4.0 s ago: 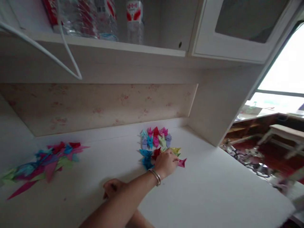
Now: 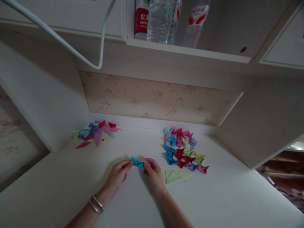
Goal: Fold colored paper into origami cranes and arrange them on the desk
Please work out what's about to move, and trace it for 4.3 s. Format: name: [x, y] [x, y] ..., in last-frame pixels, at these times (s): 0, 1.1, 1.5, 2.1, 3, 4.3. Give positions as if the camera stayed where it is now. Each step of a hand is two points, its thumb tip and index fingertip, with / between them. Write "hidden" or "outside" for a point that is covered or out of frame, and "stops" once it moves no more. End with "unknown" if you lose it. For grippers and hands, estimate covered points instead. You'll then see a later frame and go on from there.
right hand: [145, 161]/[144, 160] [144, 162]/[142, 164] stops

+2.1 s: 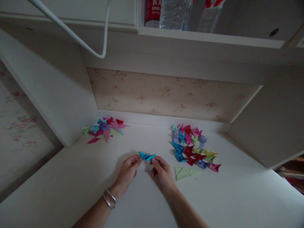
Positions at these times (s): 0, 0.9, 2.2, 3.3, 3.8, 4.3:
blue origami piece: [147, 157] [147, 157] [148, 157] [149, 158] [150, 159] [214, 148]
right hand: [153, 159]/[151, 160] [152, 160]/[150, 162] [153, 159]/[151, 161] [157, 156]/[153, 158] [159, 156]/[156, 161] [217, 145]/[214, 145]

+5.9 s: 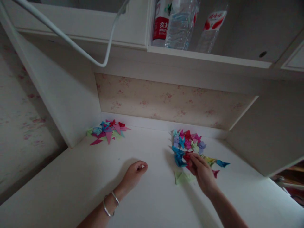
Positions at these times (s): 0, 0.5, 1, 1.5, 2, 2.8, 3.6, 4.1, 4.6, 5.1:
red origami piece: [122, 125] [122, 125] [124, 125] [126, 125] [129, 123] [151, 164] [151, 161] stops
left hand: [148, 166]/[148, 168] [128, 137]/[129, 138] [127, 125]/[126, 126] [128, 126]/[126, 124] [130, 127]/[131, 128] [148, 165]/[146, 161] [146, 163]/[147, 165] stops
right hand: [190, 157]/[188, 156] [145, 168]/[141, 170] [147, 166]/[142, 170] [147, 165]/[143, 169] [147, 164]/[143, 168] [156, 161]/[152, 164] [156, 161]/[154, 165] [155, 162]/[152, 165] [157, 160]/[154, 164] [157, 160]/[154, 164]

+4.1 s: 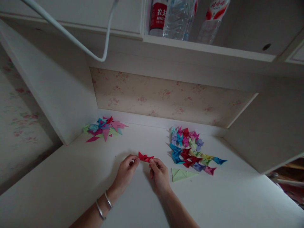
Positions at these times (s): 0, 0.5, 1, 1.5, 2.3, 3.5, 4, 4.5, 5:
red origami piece: [145, 158] [147, 158] [147, 157] [145, 160] [217, 166] [214, 164] stops
left hand: [141, 158]/[141, 159] [142, 159]/[142, 159] [142, 159]/[143, 160] [141, 157]/[140, 156] [212, 159]/[210, 161] [194, 150]/[193, 154] [131, 156]/[124, 164] [127, 161]/[121, 164] [129, 164]/[133, 167]

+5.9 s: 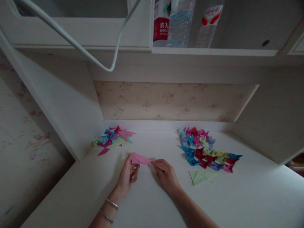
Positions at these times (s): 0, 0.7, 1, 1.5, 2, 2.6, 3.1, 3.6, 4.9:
pink folded paper triangle: [141, 160] [147, 162] [149, 161] [150, 160] [151, 160] [189, 169] [206, 177] stops
left hand: [133, 155]/[138, 165] [139, 159]/[139, 157] [140, 160]/[140, 168] [142, 163]/[142, 167] [144, 163]/[144, 163] [145, 165]/[145, 170] stops
right hand: [155, 166]/[150, 164] [157, 163]/[154, 164] [161, 159]/[159, 163] [163, 157]/[162, 160] [161, 158]/[161, 161] [199, 167]/[199, 170] [217, 174]/[218, 177] [216, 176]/[224, 169] [206, 184]/[201, 174]

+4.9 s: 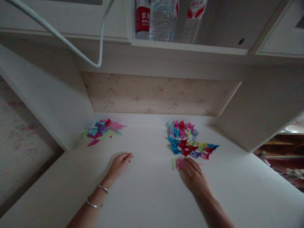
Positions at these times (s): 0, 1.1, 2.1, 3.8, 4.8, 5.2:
pink folded paper triangle: [114, 127] hidden [145, 140] [142, 153] [160, 153] [187, 161]
right hand: [183, 168]/[180, 160] [146, 174]/[144, 181] [153, 152]/[148, 150] [156, 153]/[156, 150] [172, 152]/[174, 147] [197, 158]/[199, 155]

